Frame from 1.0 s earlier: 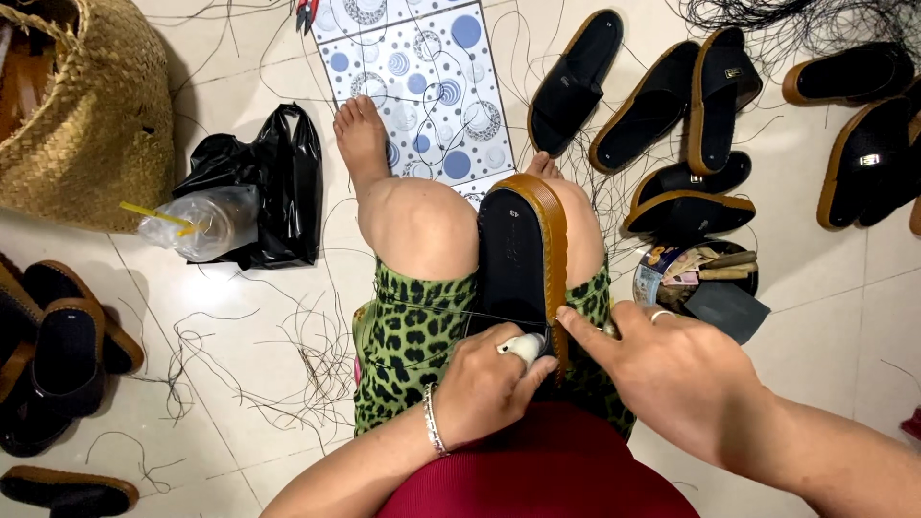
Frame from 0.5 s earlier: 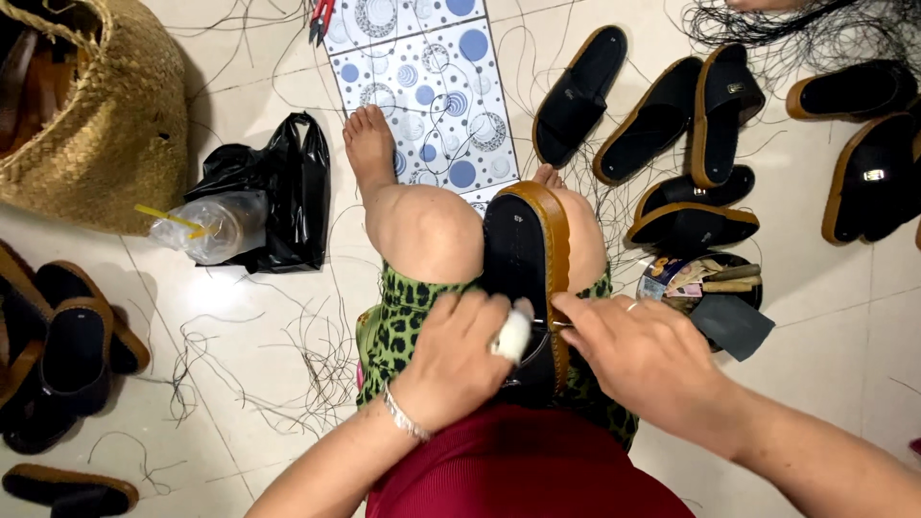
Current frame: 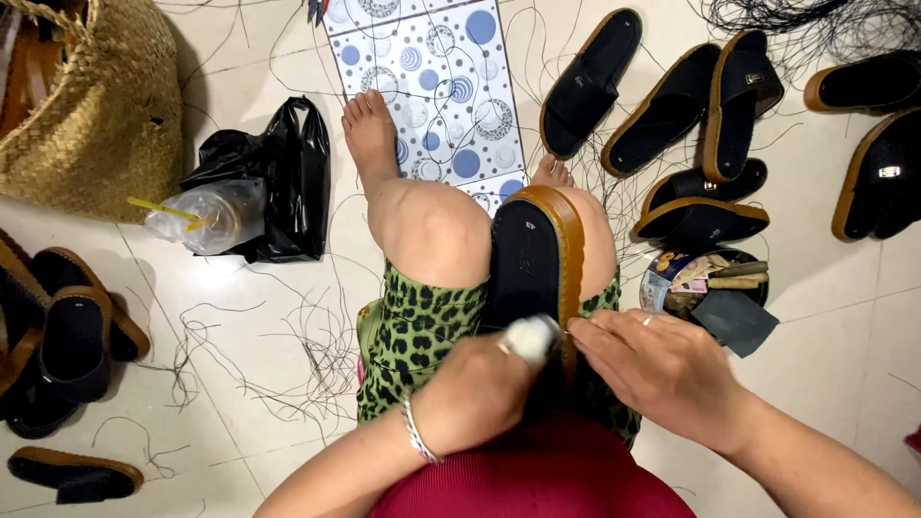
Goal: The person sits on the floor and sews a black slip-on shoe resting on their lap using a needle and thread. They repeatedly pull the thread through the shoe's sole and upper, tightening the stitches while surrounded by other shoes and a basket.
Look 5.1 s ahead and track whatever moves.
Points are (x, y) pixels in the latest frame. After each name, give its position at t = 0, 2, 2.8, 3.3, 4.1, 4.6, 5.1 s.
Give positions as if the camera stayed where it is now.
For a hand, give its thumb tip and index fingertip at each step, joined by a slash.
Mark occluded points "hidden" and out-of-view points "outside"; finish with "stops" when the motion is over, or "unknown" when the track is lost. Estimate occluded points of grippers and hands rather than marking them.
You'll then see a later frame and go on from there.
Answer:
sewing awl needle: (576, 331) (589, 350) (674, 319) (609, 321) (581, 326) (669, 327) hidden
black sewing thread: hidden (440, 285) (427, 294) (459, 302) (540, 321) (598, 326) (549, 332)
left hand: (510, 361)/(518, 362) (318, 284)/(375, 279) (262, 264)/(260, 282) (556, 376)/(542, 265) (545, 377)/(552, 361) (504, 310)/(509, 266) (532, 352)/(528, 359)
right hand: (599, 338)/(575, 323) (590, 355)/(575, 341) (653, 331)/(633, 275) (632, 334)/(574, 316) (573, 340)/(571, 302) (650, 354)/(625, 314) (587, 320)/(582, 311)

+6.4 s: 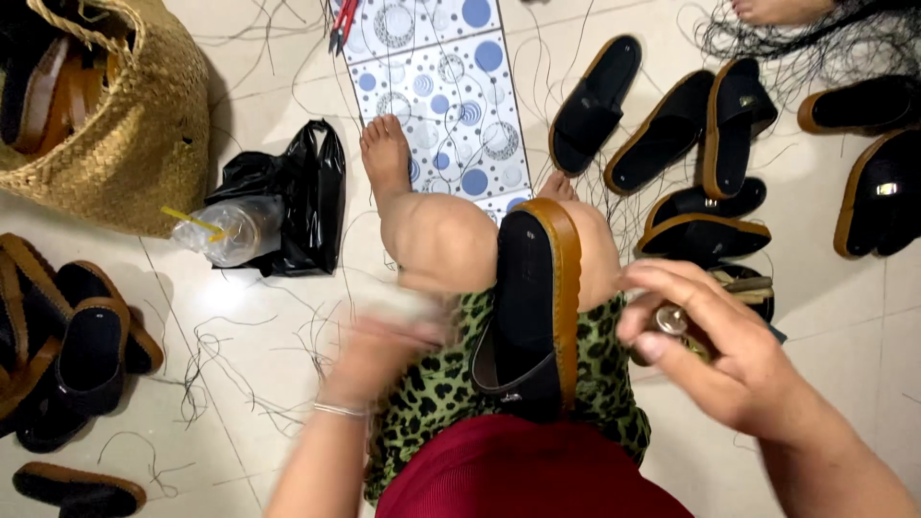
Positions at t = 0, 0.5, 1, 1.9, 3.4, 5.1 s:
sewing awl needle: (671, 322) (608, 330) (578, 336) (555, 331) (556, 325) outside
black sewing thread: (489, 305) (512, 319) (533, 333) (529, 328) (530, 322) (634, 321)
left hand: (436, 337)/(440, 306) (523, 352)/(454, 213) (530, 358)/(524, 306) (525, 336)/(532, 321) (525, 339)/(526, 314) (469, 386)/(422, 407)
right hand: (641, 345)/(626, 291) (617, 349)/(574, 325) (568, 341)/(567, 310) (571, 335)/(557, 310) (586, 345)/(570, 314) (908, 209)/(911, 197)

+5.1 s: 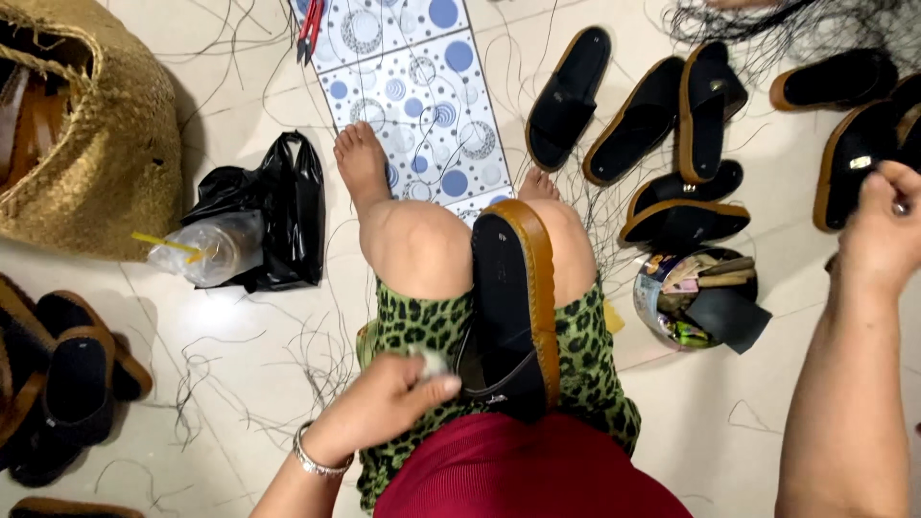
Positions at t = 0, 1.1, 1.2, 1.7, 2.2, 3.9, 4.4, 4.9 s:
black slip-on shoe with tan sole: (512, 309) (512, 309) (512, 309) (519, 307) (523, 309) (563, 249) (572, 239) (526, 280)
sewing awl needle: (899, 206) (652, 303) (610, 318) (595, 327) (559, 310) hidden hidden hidden
black sewing thread: (619, 309) (424, 309) (470, 314) (488, 313) (520, 311) hidden hidden hidden
left hand: (459, 386)/(413, 411) (216, 282)/(228, 303) (237, 272)/(216, 286) (556, 355)/(524, 258) (501, 339)/(508, 328) (575, 297)/(561, 296) (587, 287)/(567, 297) (552, 300)/(549, 255)
right hand: (876, 179)/(879, 167) (641, 315)/(615, 260) (614, 337)/(577, 295) (624, 336)/(561, 315) (561, 318)/(554, 287) unknown

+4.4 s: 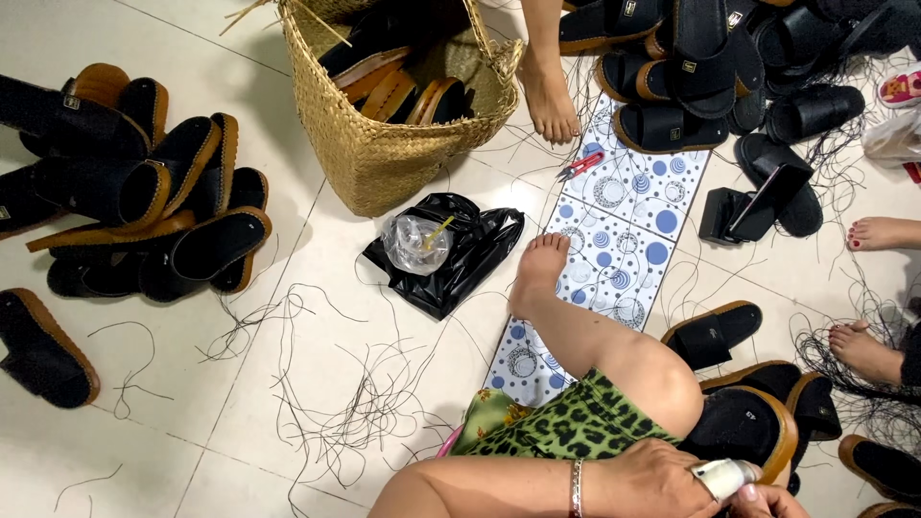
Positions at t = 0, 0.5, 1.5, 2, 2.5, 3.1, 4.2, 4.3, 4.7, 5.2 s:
black slip-on shoe with tan sole: (741, 453) (723, 463) (764, 495) (764, 495) (764, 495) (773, 490) (784, 498) (767, 496) (808, 503) (862, 497)
sewing awl needle: hidden hidden outside outside outside outside (720, 512) (706, 508) outside hidden
black sewing thread: hidden hidden (739, 510) (665, 424) (749, 513) hidden (685, 489) (684, 493) outside (699, 491)
left hand: (718, 497)/(685, 492) (711, 491)/(729, 454) (596, 462)/(567, 474) (616, 308)/(649, 326) (711, 495)/(698, 470) outside/(707, 416) (681, 498)/(685, 490) (673, 505)/(679, 491) (690, 488)/(706, 454) (678, 488)/(677, 475)

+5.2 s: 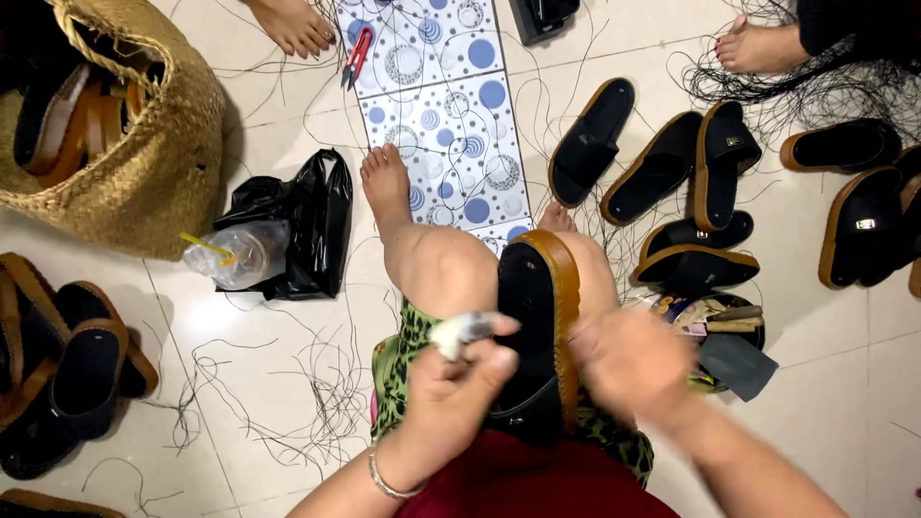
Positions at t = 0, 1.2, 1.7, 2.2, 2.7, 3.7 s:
black slip-on shoe with tan sole: (535, 335) (535, 335) (535, 335) (526, 315) (528, 315) (529, 327)
sewing awl needle: hidden (675, 384) (605, 342) (578, 340) (578, 326) (632, 337)
black sewing thread: (544, 338) (457, 289) (502, 340) (517, 332) (537, 321) (579, 336)
left hand: (507, 356)/(511, 340) (565, 384)/(555, 350) (342, 273)/(314, 257) (564, 372)/(539, 254) (518, 356)/(511, 370) (524, 331)/(518, 273)
right hand: (596, 338)/(602, 343) (636, 368)/(616, 366) (614, 365)/(577, 331) (618, 355)/(581, 335) (579, 334)/(575, 302) (619, 350)/(599, 337)

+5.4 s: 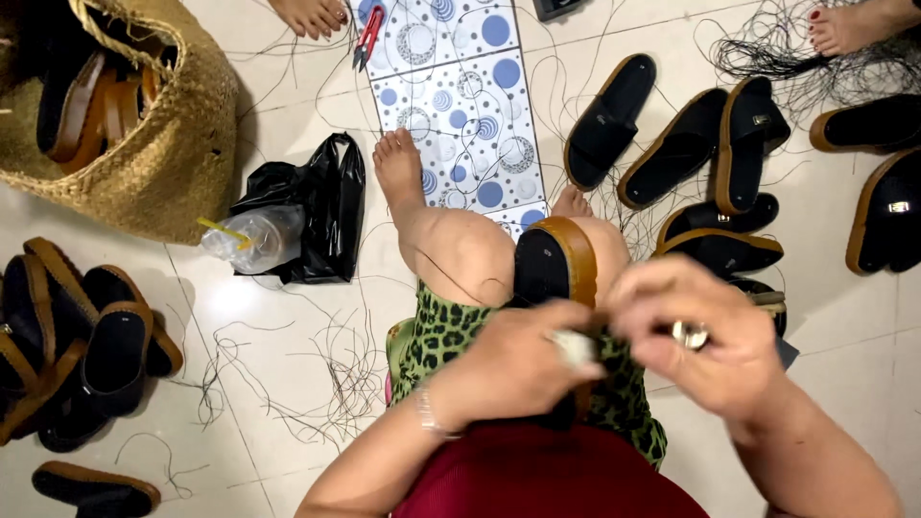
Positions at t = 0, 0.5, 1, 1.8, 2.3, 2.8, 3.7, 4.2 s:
black slip-on shoe with tan sole: (554, 309) (554, 309) (546, 326) (546, 326) (543, 323) (543, 323) (543, 323) (531, 299)
sewing awl needle: (688, 332) (615, 325) (584, 324) (700, 331) hidden hidden (629, 371) hidden
black sewing thread: (468, 288) (511, 317) (548, 321) (611, 328) (553, 328) (602, 308) (563, 338) (445, 284)
left hand: (576, 360)/(542, 331) (459, 291)/(400, 237) (574, 363)/(551, 258) (523, 308)/(529, 268) (544, 334)/(554, 314) (525, 353)/(523, 352) (563, 341)/(552, 323) (327, 270)/(346, 295)
right hand: (638, 343)/(620, 315) (626, 353)/(588, 318) (587, 337)/(592, 309) (678, 350)/(644, 306) (567, 346)/(557, 333) (687, 276)/(690, 245) (601, 344)/(581, 349) (536, 254)/(546, 190)

